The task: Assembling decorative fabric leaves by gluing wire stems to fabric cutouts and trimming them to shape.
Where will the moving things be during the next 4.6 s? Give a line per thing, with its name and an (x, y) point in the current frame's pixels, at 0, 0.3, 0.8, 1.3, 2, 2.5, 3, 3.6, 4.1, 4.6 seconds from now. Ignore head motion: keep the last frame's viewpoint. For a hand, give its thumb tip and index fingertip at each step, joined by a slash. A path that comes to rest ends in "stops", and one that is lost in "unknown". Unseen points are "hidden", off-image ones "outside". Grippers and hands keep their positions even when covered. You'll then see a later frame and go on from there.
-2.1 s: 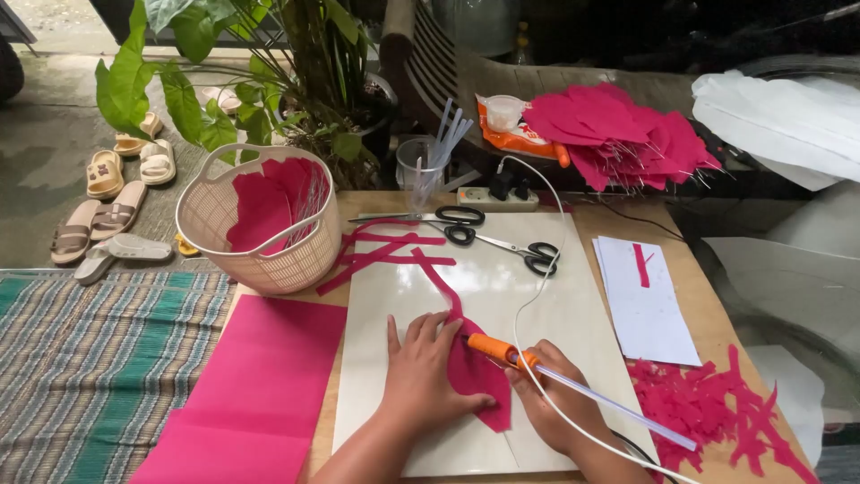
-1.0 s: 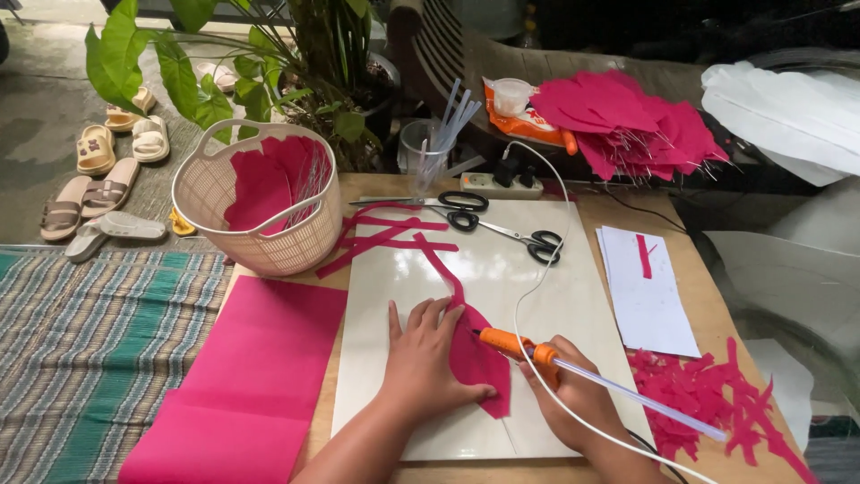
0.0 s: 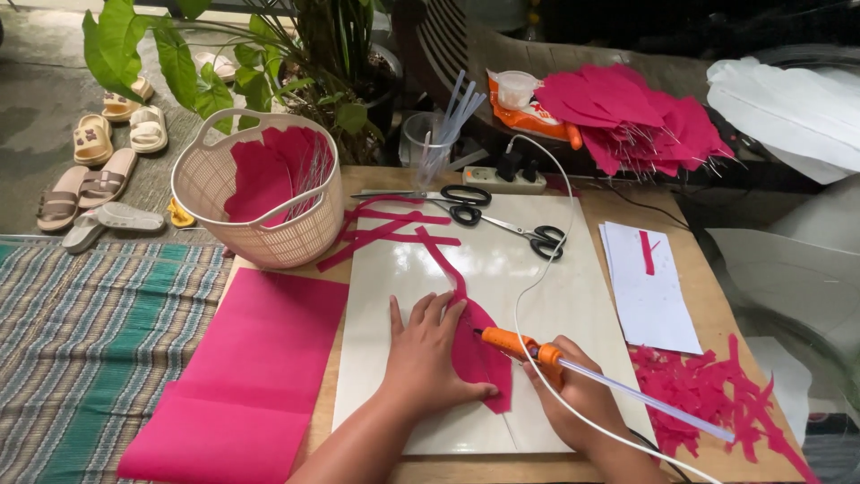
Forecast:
orange hot glue gun: (521, 348) (521, 356) (522, 357) (534, 359) (534, 359) (533, 372) (539, 371) (541, 377) stops
right hand: (529, 365)/(537, 371) (528, 370)/(536, 380) (526, 370)/(538, 383) (539, 379)/(545, 384) (540, 377)/(548, 386) (540, 388)/(548, 396) (546, 388)/(556, 397) (548, 397)/(558, 408) (550, 393)/(559, 405) (544, 400)/(557, 407)

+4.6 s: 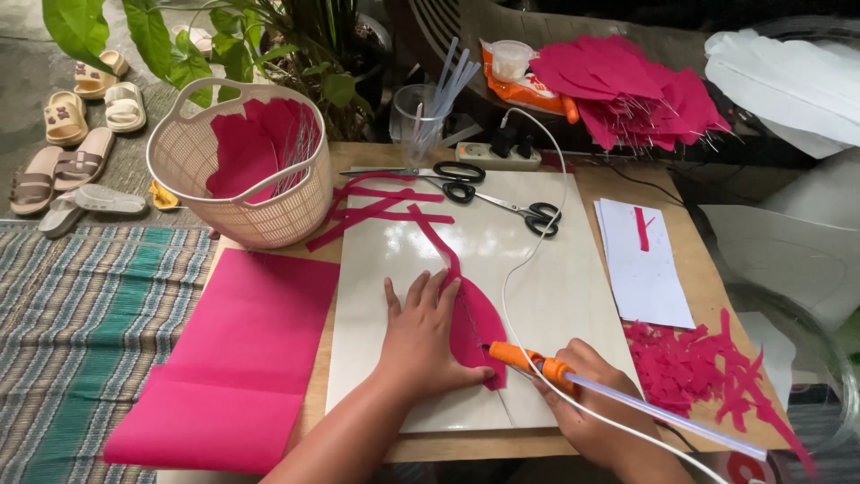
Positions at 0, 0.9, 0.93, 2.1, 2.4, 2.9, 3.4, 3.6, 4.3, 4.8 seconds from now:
orange hot glue gun: (532, 363) (566, 386) (573, 381) (649, 299) stops
narrow pink fabric strip: (439, 243) (439, 243) (439, 243) (439, 243) (439, 243) (463, 257) (466, 274) (471, 275) (482, 279) (501, 304)
right hand: (538, 381)/(551, 388) (583, 415)/(573, 367) (587, 412)/(582, 362) (551, 388)/(537, 385) (490, 288)/(485, 276) (469, 286)/(469, 282) (480, 303)/(478, 298) (482, 302)/(480, 297) (488, 321)/(494, 305) (497, 339)/(499, 331)

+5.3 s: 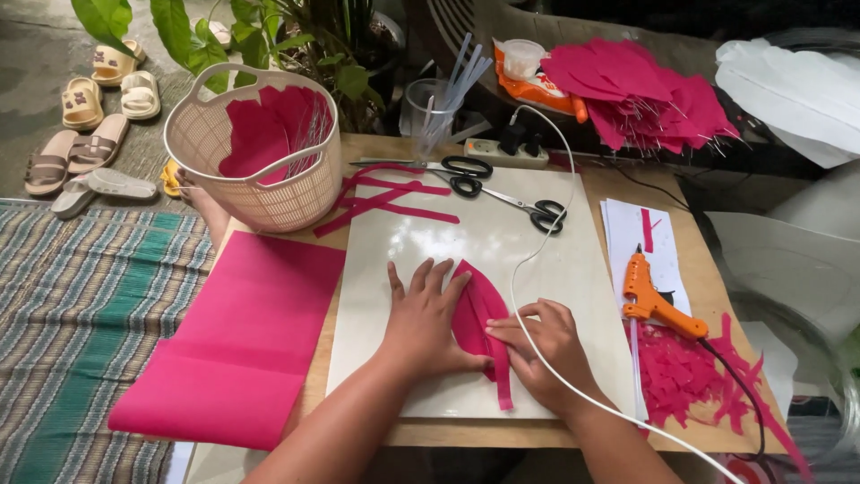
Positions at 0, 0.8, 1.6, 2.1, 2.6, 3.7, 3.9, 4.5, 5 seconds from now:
narrow pink fabric strip: (500, 360) (494, 368) (499, 367) (493, 369) (493, 369) (494, 374) (496, 385) (495, 373) (493, 376)
right hand: (505, 347)/(489, 332) (501, 353)/(488, 338) (504, 355)/(489, 341) (525, 359)/(489, 323) (505, 340)/(483, 319) (495, 322)/(478, 311) (495, 340)/(479, 309) (511, 348)/(482, 329) (504, 365)/(480, 342)

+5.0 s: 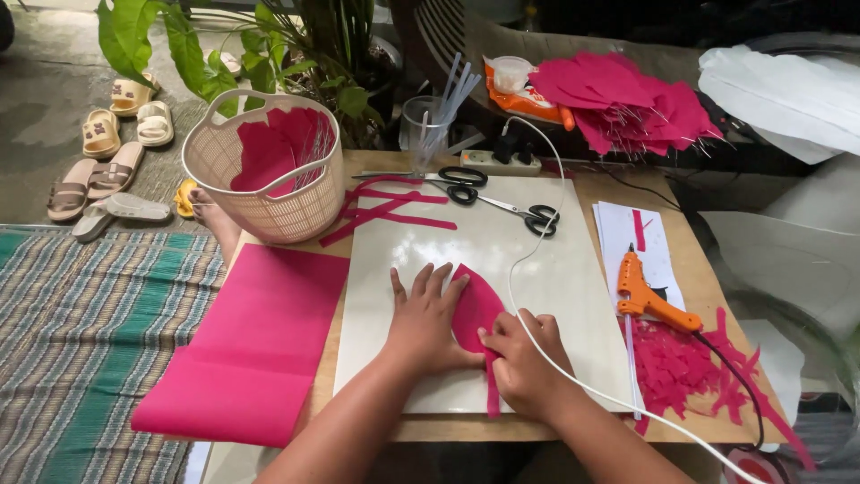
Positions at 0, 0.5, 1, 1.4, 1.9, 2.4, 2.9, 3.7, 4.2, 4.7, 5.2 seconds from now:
orange hot glue gun: (644, 297) (644, 297) (644, 297) (644, 297) (644, 297) (644, 297) (644, 297) (633, 323) (651, 285) (665, 317) (548, 372)
narrow pink fabric strip: (490, 370) (491, 370) (492, 355) (475, 324) (468, 311) (479, 330) (477, 327) (474, 323) stops
stack of white paper: (640, 262) (640, 262) (640, 262) (640, 262) (640, 262) (640, 262) (640, 262) (610, 261) (648, 268) stops
left hand: (486, 361)/(459, 277) (489, 366)/(460, 272) (476, 342)/(482, 330) (474, 331)/(469, 321) (478, 328)/(473, 312) (485, 372)/(479, 332) (501, 383)/(477, 320) (504, 384)/(474, 321) (504, 389)/(474, 321) stops
right hand: (501, 359)/(479, 339) (527, 378)/(502, 343) (533, 401)/(506, 382) (541, 414)/(495, 384) (542, 419)/(495, 385) (546, 417)/(498, 389) (677, 332)/(675, 281) (657, 357)/(650, 318) (668, 313)/(674, 276) (667, 347)/(665, 320) (563, 404)/(550, 386)

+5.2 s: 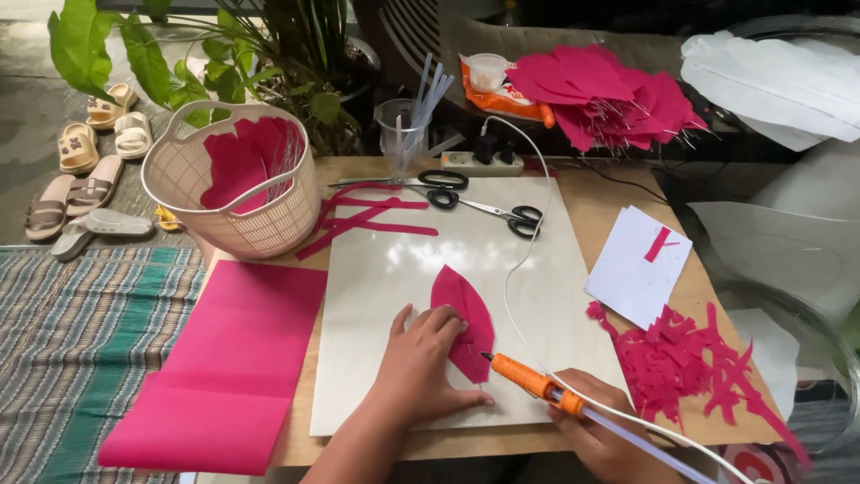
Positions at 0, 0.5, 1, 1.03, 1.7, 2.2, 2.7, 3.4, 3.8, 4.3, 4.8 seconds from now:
orange hot glue gun: (537, 384) (511, 373) (510, 375) (510, 375) (521, 379) (523, 381) (522, 382) (522, 385) (519, 388) (528, 389) (528, 392)
right hand: (555, 415)/(541, 397) (526, 396)/(524, 388) (527, 400)/(531, 390) (528, 399)/(531, 390) (536, 400)/(537, 399) (535, 401)/(543, 402) (534, 400)/(544, 403) (537, 410)/(542, 409) (535, 413)/(545, 409) (544, 416)/(546, 414) (540, 417)/(550, 419)

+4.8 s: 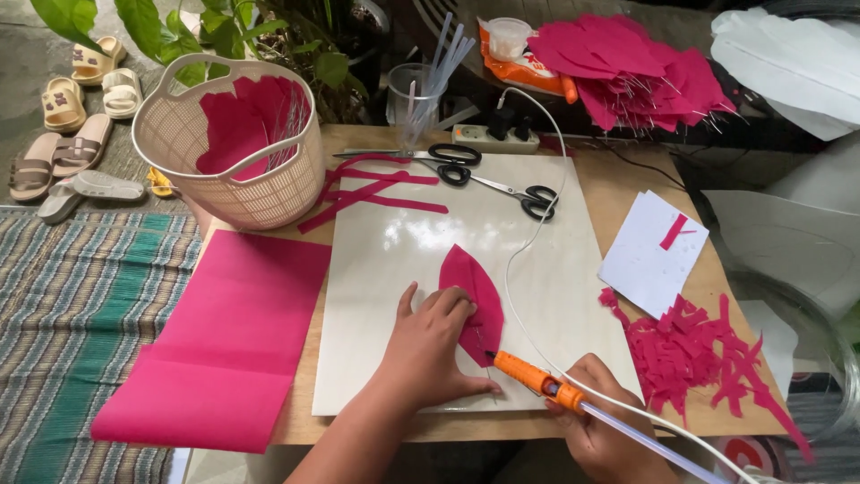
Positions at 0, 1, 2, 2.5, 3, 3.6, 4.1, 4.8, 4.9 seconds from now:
orange hot glue gun: (540, 382) (540, 386) (536, 386) (541, 387) (541, 387) (544, 386) (543, 385) (597, 369) (636, 339)
right hand: (547, 406)/(557, 409) (551, 412)/(551, 402) (550, 415)/(544, 395) (546, 410)/(553, 406) (548, 412)/(554, 410) (553, 411)/(561, 411) (556, 408)/(569, 400) (606, 398)/(611, 357) (639, 371)/(650, 328)

